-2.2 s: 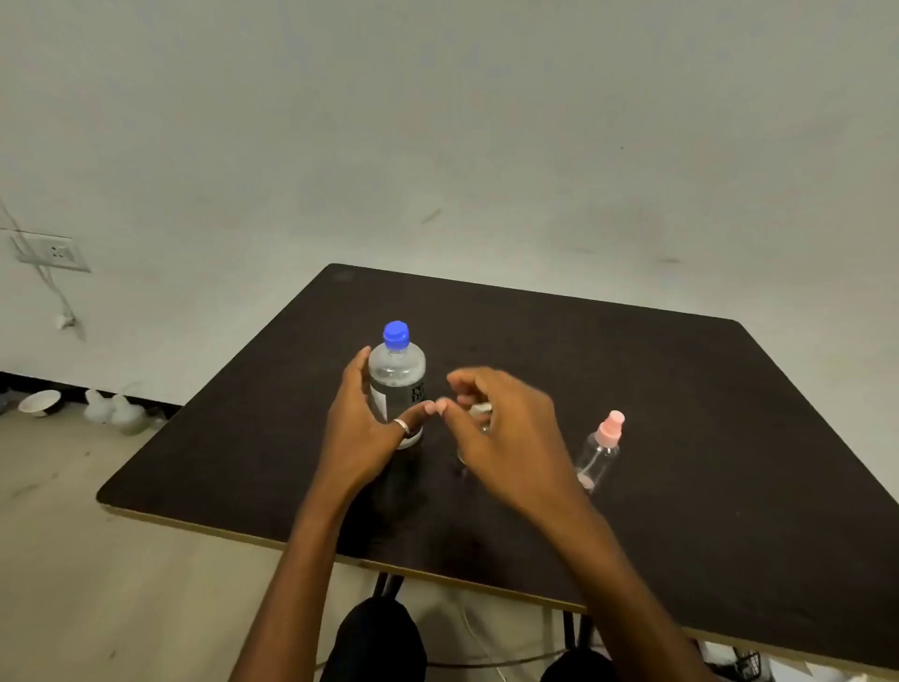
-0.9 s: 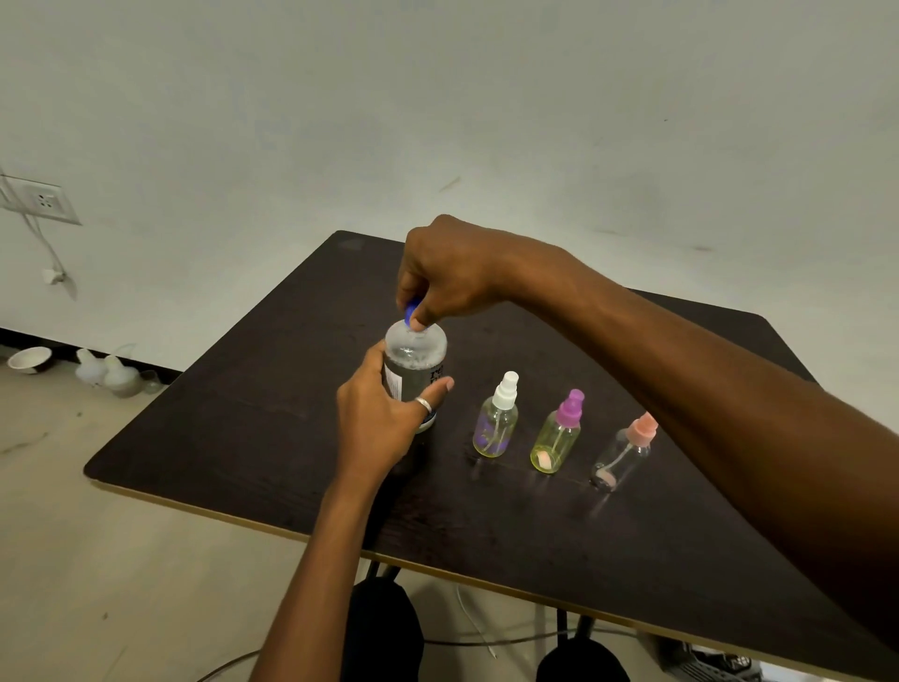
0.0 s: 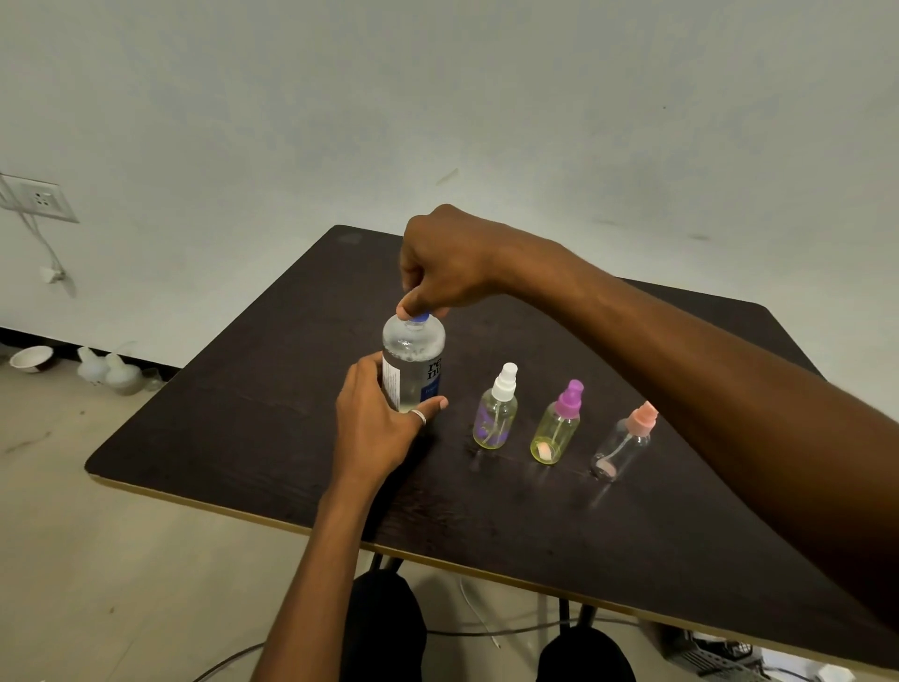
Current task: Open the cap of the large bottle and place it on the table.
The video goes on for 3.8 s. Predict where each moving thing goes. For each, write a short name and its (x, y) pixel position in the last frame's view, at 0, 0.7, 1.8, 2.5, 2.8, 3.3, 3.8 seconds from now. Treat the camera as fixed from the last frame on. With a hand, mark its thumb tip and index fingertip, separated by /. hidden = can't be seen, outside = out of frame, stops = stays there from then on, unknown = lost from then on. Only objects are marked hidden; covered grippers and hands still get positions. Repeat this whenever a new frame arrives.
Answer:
right hand: (396, 310)/(421, 306) (382, 295)/(431, 294) (389, 303)/(426, 301) (411, 321)/(397, 308) (393, 318)/(387, 280) (401, 302)/(431, 299) (416, 322)/(396, 308)

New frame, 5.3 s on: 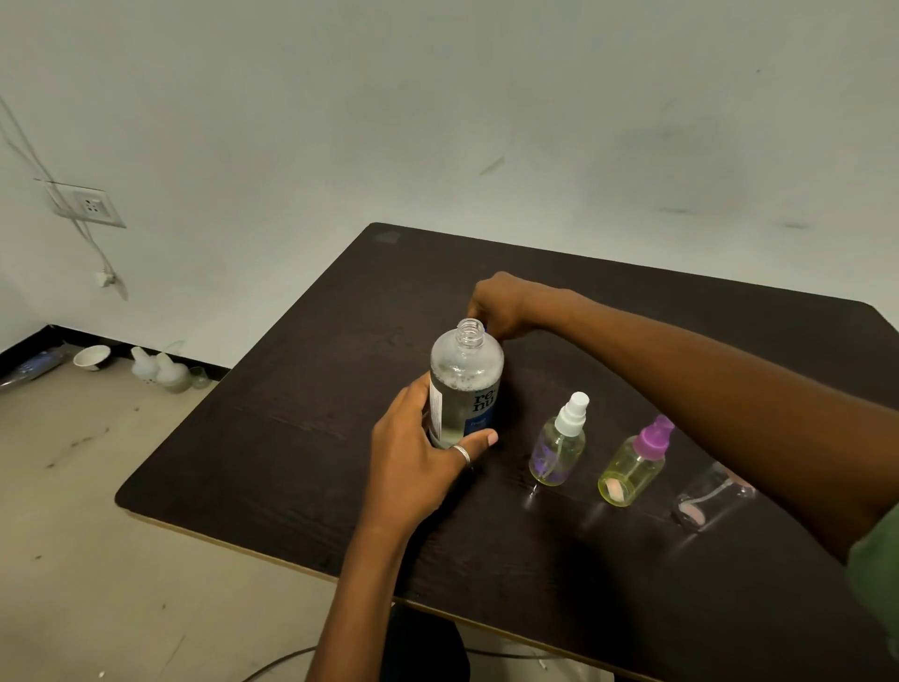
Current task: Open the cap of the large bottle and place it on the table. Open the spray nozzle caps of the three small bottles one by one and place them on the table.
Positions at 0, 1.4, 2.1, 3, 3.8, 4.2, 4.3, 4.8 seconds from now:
white spray nozzle: (572, 413) (572, 413) hidden hidden (571, 407) (580, 404) (581, 403) (586, 399)
left hand: (496, 439)/(453, 371) (482, 480)/(407, 417) (586, 467)/(552, 433) stops
right hand: (483, 347)/(477, 341) (606, 321)/(586, 299) (540, 408)/(608, 409) (539, 407)/(603, 405) (562, 419)/(568, 414) (542, 417)/(588, 407) (536, 409)/(607, 409) (592, 407)/(562, 399)

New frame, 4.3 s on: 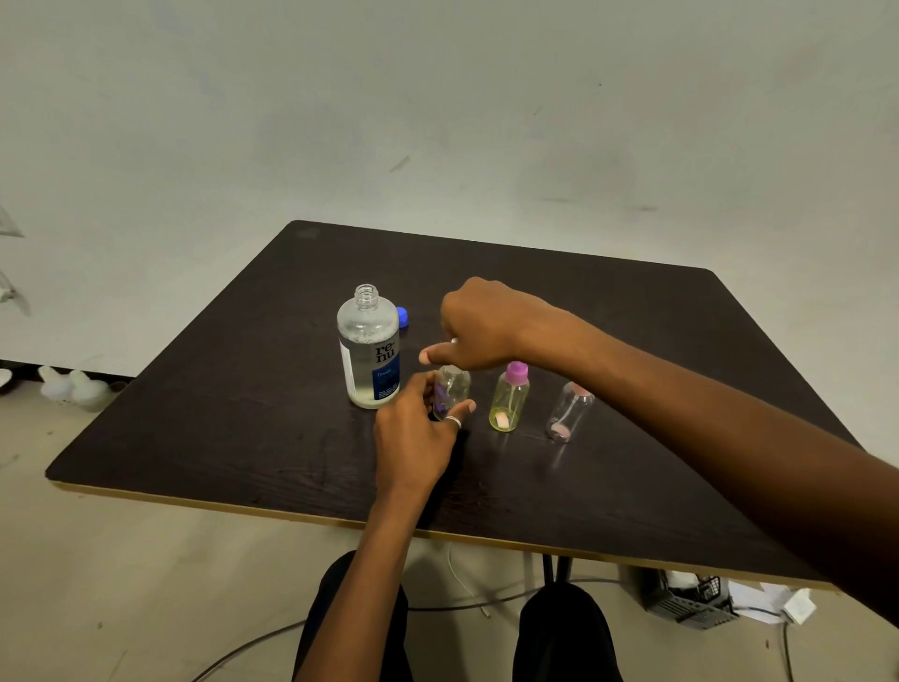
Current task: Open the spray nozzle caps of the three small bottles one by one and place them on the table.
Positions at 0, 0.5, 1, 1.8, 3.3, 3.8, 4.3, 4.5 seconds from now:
white spray nozzle: (457, 344) (460, 340) (477, 278) (451, 326) (458, 332) stops
left hand: (472, 401)/(445, 377) (472, 402)/(445, 375) (473, 404)/(448, 375) (473, 402)/(445, 372) (478, 414)/(424, 365) (537, 445)/(501, 398) (534, 402)/(507, 382) (535, 402)/(509, 384)
right hand: (425, 354)/(475, 346) (465, 346)/(444, 344) (482, 272)/(478, 283) (452, 349)/(446, 322) (509, 321)/(499, 298) (496, 353)/(520, 360) (500, 364)/(540, 363) (501, 367)/(535, 366)

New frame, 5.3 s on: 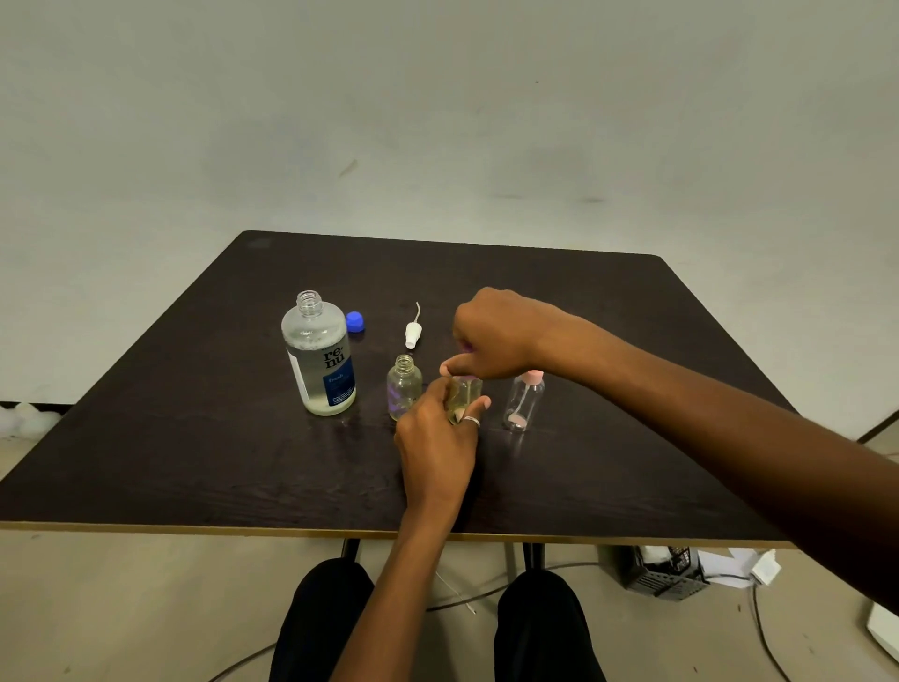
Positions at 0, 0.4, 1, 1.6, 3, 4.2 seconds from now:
purple spray nozzle: (466, 354) (470, 358) (466, 352) (489, 311) (456, 333) (444, 333)
right hand: (444, 365)/(484, 360) (469, 364)/(448, 357) (466, 359)/(466, 361) (494, 317)/(471, 321) (453, 354)/(448, 327) (471, 335)/(473, 303)

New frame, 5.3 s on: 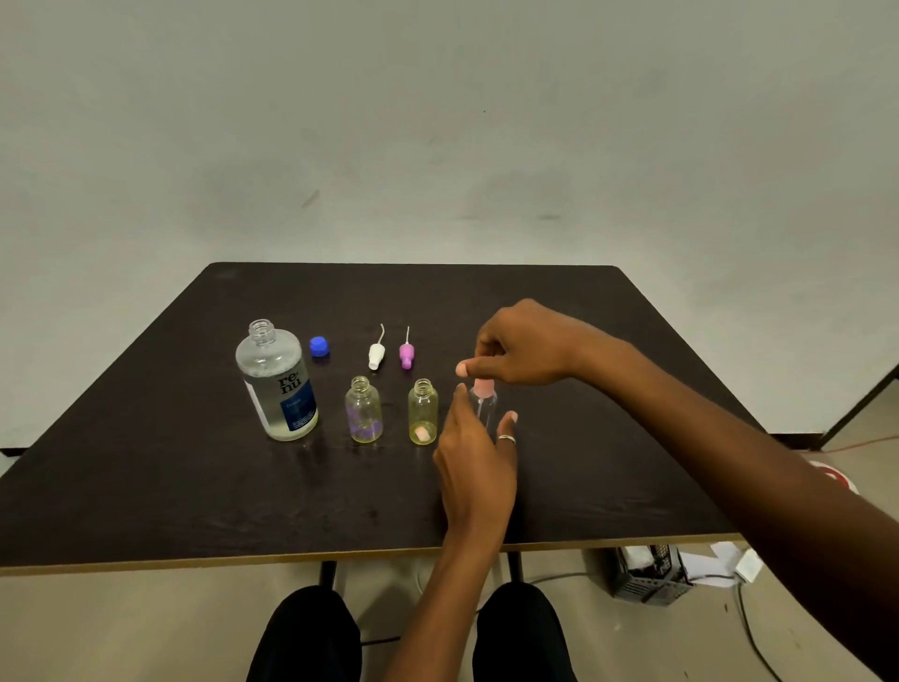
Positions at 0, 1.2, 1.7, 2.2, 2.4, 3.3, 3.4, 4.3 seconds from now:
peach pink spray nozzle: (483, 384) (485, 381) (482, 381) (487, 372) (491, 367) (491, 299) (477, 315) (456, 349)
left hand: (513, 411)/(474, 382) (501, 415)/(486, 391) (502, 414)/(485, 391) (502, 415)/(489, 396) (502, 415)/(481, 389) (502, 414)/(473, 388) stops
right hand: (456, 366)/(487, 374) (478, 390)/(485, 386) (465, 388)/(497, 386) (459, 381)/(496, 380) (473, 379)/(489, 376) (490, 312)/(474, 299) (482, 329)/(465, 311) (451, 371)/(456, 344)

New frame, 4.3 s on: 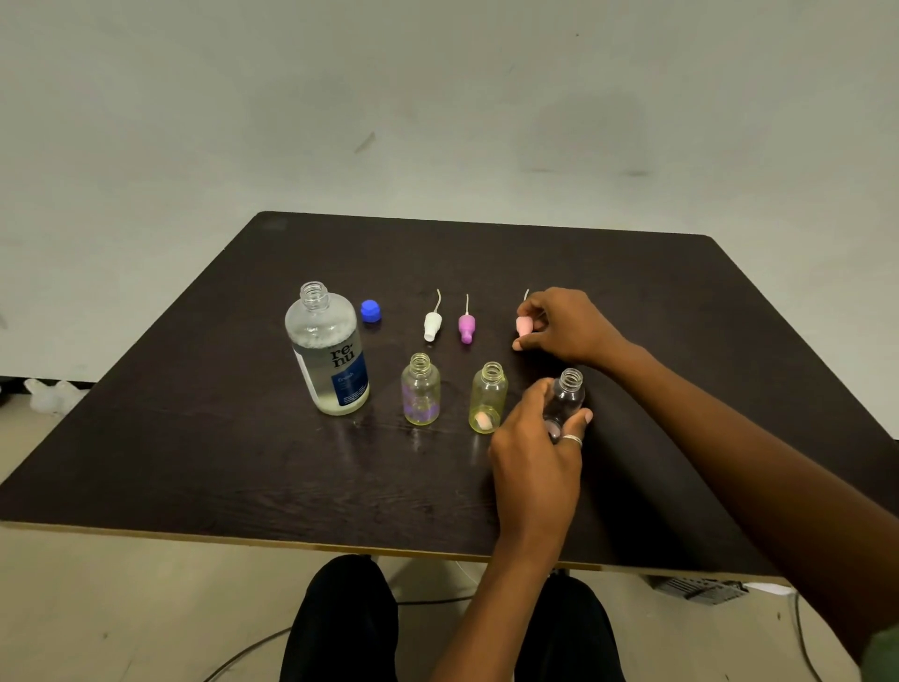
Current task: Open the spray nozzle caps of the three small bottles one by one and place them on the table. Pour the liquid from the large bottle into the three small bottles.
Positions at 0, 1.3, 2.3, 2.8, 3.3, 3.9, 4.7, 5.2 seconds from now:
large clear bottle with blue label: (327, 352) (327, 352) (327, 352) (327, 352) (327, 352) (321, 350) (363, 229) (513, 258)
left hand: (585, 407)/(551, 372) (591, 409)/(552, 374) (526, 481)/(500, 444) (368, 425)/(344, 398) (350, 435)/(331, 413) (349, 437)/(332, 419) (383, 423)/(345, 381) (443, 412)/(419, 361)
right hand: (516, 350)/(522, 318) (523, 355)/(526, 307) (536, 303)/(544, 306) (484, 299)/(480, 308) (310, 377)/(366, 299) (284, 376)/(343, 313) (297, 235)/(373, 159) (456, 265)/(518, 178)

